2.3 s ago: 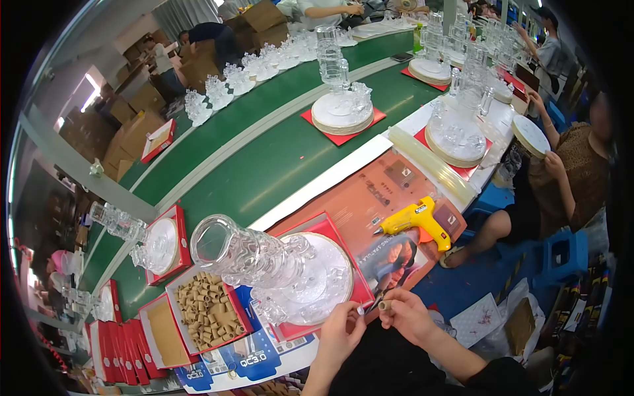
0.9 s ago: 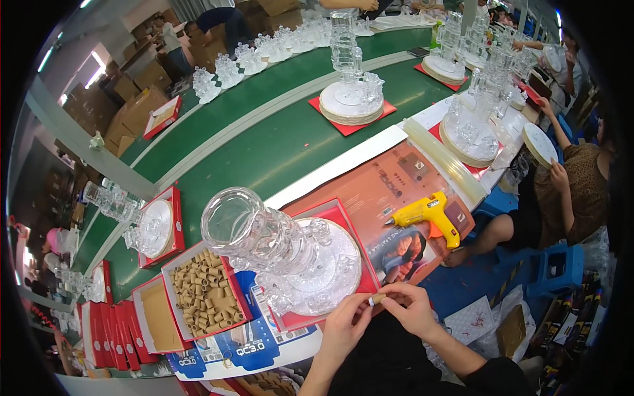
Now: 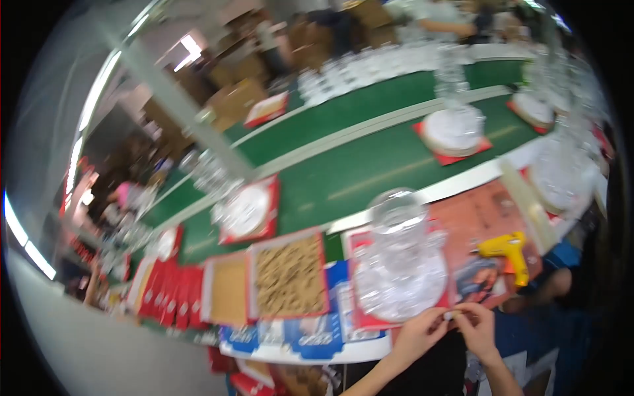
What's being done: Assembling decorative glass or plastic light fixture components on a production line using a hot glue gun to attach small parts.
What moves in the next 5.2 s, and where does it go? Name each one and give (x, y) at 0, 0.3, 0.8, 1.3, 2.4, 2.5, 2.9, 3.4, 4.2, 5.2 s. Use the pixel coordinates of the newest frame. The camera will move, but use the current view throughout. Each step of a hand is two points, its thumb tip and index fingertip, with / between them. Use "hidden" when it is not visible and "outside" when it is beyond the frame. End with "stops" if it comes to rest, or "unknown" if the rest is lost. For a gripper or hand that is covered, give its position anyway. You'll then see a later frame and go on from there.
yellow hot glue gun: (506, 248) (502, 247) (496, 255) (513, 279) (497, 318) (496, 318) (496, 318) (494, 314) (496, 318) (494, 322)
small cardboard tube: (455, 315) (444, 310) (431, 300) (428, 304) (439, 302) stops
small white plug: (447, 316) (438, 312) (425, 304) (422, 305) (430, 304) stops
left hand: (445, 322)/(446, 309) (439, 318)/(436, 308) (426, 305)/(424, 297) (425, 309)/(422, 298) (430, 310)/(430, 297) stops
right hand: (458, 315)/(456, 308) (506, 275)/(512, 262) (501, 278)/(511, 268) (510, 312)/(512, 295) (493, 332)/(487, 317) (492, 332)/(487, 317) (491, 333)/(486, 318) (490, 328)/(485, 313) (490, 334)/(486, 319) (487, 336)/(483, 323)

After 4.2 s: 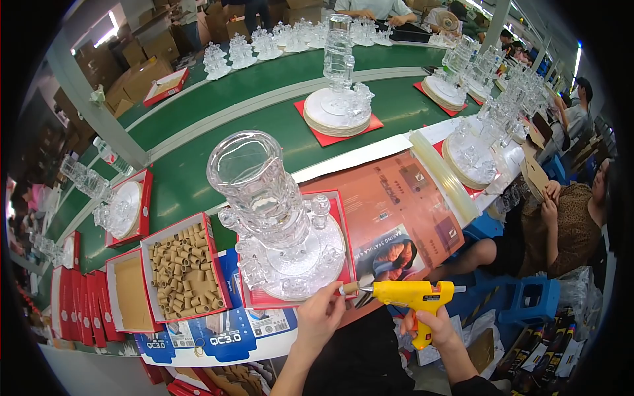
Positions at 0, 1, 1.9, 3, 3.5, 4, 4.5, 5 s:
yellow hot glue gun: (420, 296) (418, 300) (422, 260) (407, 228) (408, 228) (407, 229) (406, 229) (400, 221)
left hand: (341, 295)/(340, 283) (342, 297)/(339, 285) (337, 298)/(332, 284) (336, 295)/(332, 293) (337, 301)/(336, 297) (334, 303)/(334, 297) (343, 301)/(342, 299) (279, 210)/(224, 159)
right hand: (417, 314)/(408, 299) (413, 317)/(406, 304) (416, 276)/(410, 264) (399, 239)/(395, 229) (399, 240)/(394, 231) (398, 241)/(394, 232) (398, 240)/(401, 232) (395, 234)/(397, 227)

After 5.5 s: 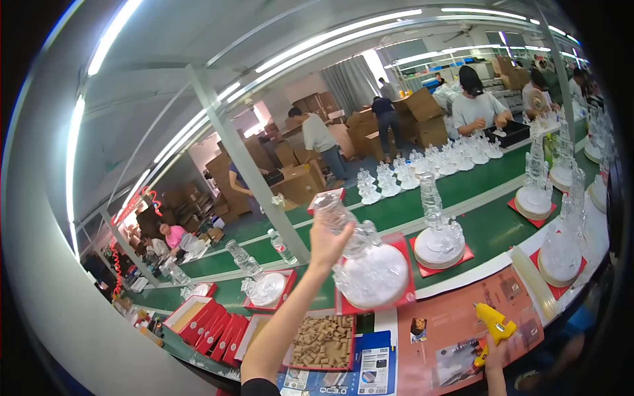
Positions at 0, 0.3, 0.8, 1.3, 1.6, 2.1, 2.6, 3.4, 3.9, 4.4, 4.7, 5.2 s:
yellow hot glue gun: (495, 325) (491, 325) (498, 323) (501, 323) (500, 322) (504, 320) (497, 325) (498, 325) (504, 323) (457, 343) (448, 343) (441, 349)
clear ornament in red tray: (367, 265) (345, 265) (347, 267) (336, 267) stops
red cardboard tray: (253, 339) (253, 339) (253, 339) (269, 339) (265, 336) (318, 314) (424, 354) (435, 356) (434, 354) (428, 361) stops
left hand: (353, 225)/(339, 209) (334, 242)/(322, 230) (338, 251)/(323, 237) (275, 363)/(278, 357) (263, 361)/(262, 357) (342, 353)/(343, 345) (430, 357)/(432, 349) (392, 330)/(395, 327) (393, 328)/(398, 330) stops
right hand: (488, 336)/(494, 329) (486, 336)/(492, 330) (492, 333)/(497, 326) (495, 334)/(497, 329) (496, 332)/(497, 329) (500, 330)/(504, 326) (492, 334)/(493, 329) (492, 334)/(493, 328) (505, 332)/(499, 328) (460, 359)/(447, 353) (438, 367)/(435, 351) (431, 368)/(427, 364)

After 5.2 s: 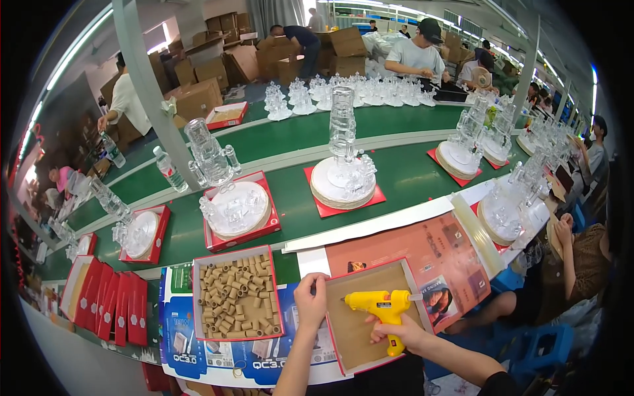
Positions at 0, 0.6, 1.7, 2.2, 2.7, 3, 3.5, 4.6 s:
yellow hot glue gun: (383, 305) (383, 302) (387, 301) (387, 301) (389, 302) (392, 301) (433, 285) (434, 283)
right hand: (376, 328)/(368, 322) (376, 324)/(369, 320) (380, 321)/(371, 320) (380, 321)/(374, 320) (381, 322)/(378, 323) (385, 320)/(378, 316) (424, 306)/(420, 301) (425, 302)/(422, 300)

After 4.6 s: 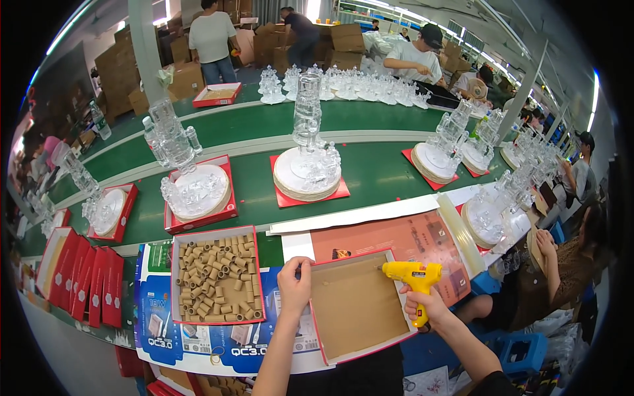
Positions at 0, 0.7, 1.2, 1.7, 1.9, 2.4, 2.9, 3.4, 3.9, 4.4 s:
yellow hot glue gun: (417, 276) (406, 307) (402, 312) (407, 312) (408, 328) (388, 347) (390, 346) (435, 330) stops
right hand: (408, 295)/(405, 292) (401, 333)/(391, 323) (396, 337)/(388, 329) (399, 338)/(390, 327) (400, 355)/(389, 336) (385, 371)/(376, 365) (388, 371)/(380, 365) (428, 355)/(422, 341) (427, 354)/(426, 346) (430, 353)/(427, 347)

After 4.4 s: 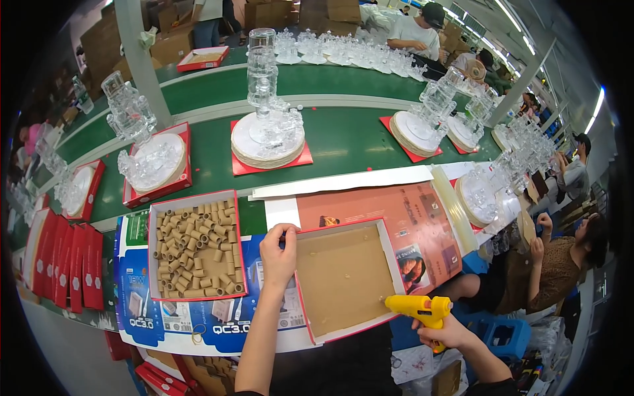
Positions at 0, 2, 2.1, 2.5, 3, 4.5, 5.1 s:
yellow hot glue gun: (425, 310) (445, 223) stops
clear ornament on flat red card: (267, 128) (235, 124) (241, 122) (319, 227) (353, 274) (340, 258) (315, 241)
left hand: (291, 230)/(295, 231) (239, 76)/(230, 88) (246, 74)/(238, 86) (273, 187)/(273, 162) (328, 284)/(321, 248) (317, 248)/(311, 231) (265, 214)/(266, 210)
right hand: (419, 335)/(417, 327) (429, 235)/(426, 238) (429, 236)/(427, 238) (432, 235)/(429, 238) (429, 236)/(427, 238) (434, 241)/(431, 245) (362, 223)/(358, 216)

